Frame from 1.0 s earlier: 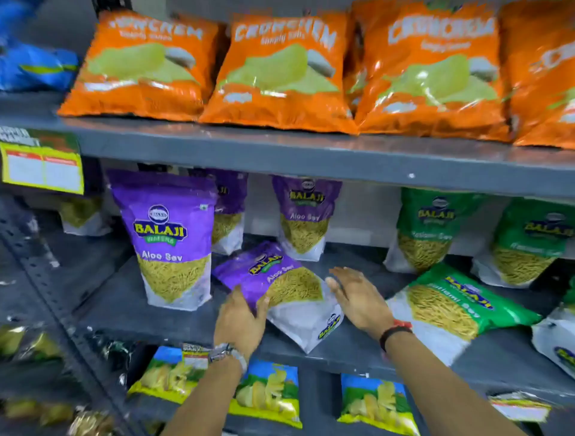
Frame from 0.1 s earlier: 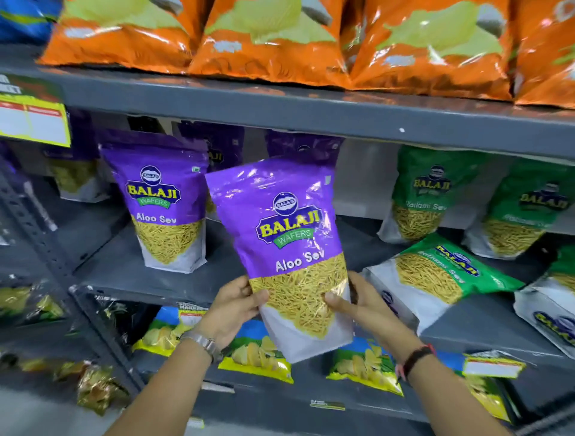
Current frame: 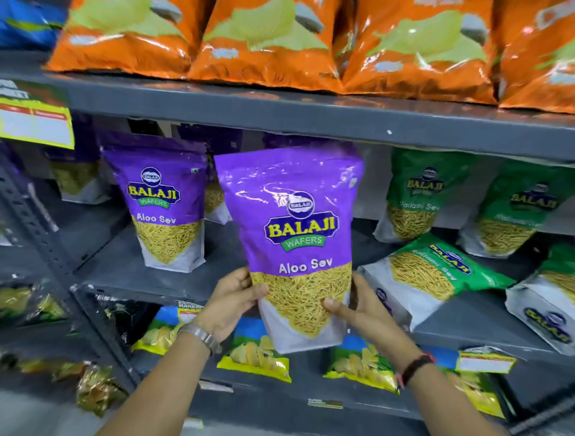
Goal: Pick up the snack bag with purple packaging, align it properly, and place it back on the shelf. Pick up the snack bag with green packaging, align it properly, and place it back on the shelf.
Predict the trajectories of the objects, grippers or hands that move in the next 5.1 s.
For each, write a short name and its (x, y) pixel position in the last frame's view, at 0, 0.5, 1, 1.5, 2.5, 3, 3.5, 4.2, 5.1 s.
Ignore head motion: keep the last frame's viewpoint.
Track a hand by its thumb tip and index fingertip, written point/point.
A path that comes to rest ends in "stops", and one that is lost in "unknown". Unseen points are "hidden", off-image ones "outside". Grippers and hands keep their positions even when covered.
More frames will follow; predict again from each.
purple Balaji Aloo Sev bag: (295, 245) (296, 217) (272, 216) stops
green Balaji Ratlami Sev bag: (427, 277) (427, 277) (427, 277) (422, 276) (480, 260) (410, 233) (405, 232) stops
green Balaji Ratlami Sev bag: (548, 304) (548, 304) (548, 304) (548, 304) (548, 304) (548, 304) (548, 304) (547, 309) outside
left hand: (279, 295)/(274, 274) (266, 248)/(268, 230) (255, 257)/(244, 248) (389, 259)/(373, 249) (443, 314)/(434, 283) (397, 271)/(377, 243) (474, 295)/(469, 300) (570, 292)/(550, 287) outside
right hand: (321, 301)/(329, 273) (301, 258)/(318, 240) (316, 252)/(328, 229) (429, 287)/(443, 286) (482, 312)/(496, 277) (425, 266)/(429, 240) (514, 278)/(526, 257) outside outside

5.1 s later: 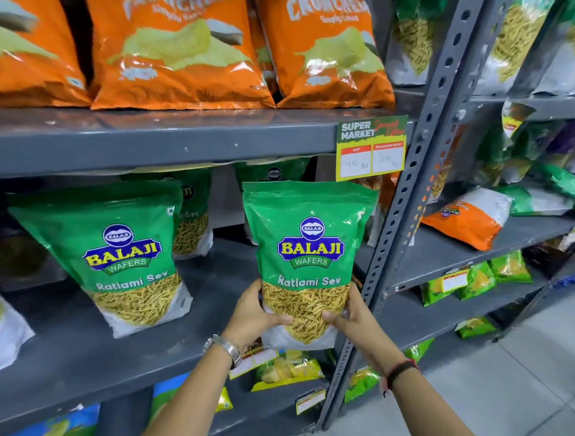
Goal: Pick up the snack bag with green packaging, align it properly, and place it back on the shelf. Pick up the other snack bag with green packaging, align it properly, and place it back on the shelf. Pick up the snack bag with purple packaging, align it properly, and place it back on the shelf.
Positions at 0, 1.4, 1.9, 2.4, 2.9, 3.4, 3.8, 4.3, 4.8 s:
purple Balaji Aloo Sev bag: (9, 333) (9, 333) (9, 333) (9, 333) (9, 333) (9, 333) (9, 333) (9, 333) outside
green Balaji Ratlami Sev bag: (121, 259) (121, 259) (121, 259) (142, 256) (186, 252) (189, 254) (184, 250) stops
green Balaji Ratlami Sev bag: (307, 261) (296, 234) (308, 231) stops
left hand: (294, 317)/(281, 282) (283, 297)/(264, 284) (161, 326)/(136, 325) (142, 325)/(130, 308) (172, 327)/(154, 311) (166, 330)/(146, 308) (54, 339)/(40, 327) outside outside
right hand: (322, 314)/(326, 281) (312, 290)/(316, 266) (250, 295)/(242, 282) (171, 319)/(187, 284) (202, 320)/(215, 285) (202, 319)/(219, 281) (134, 320)/(143, 291) outside/(33, 306) outside/(17, 330)

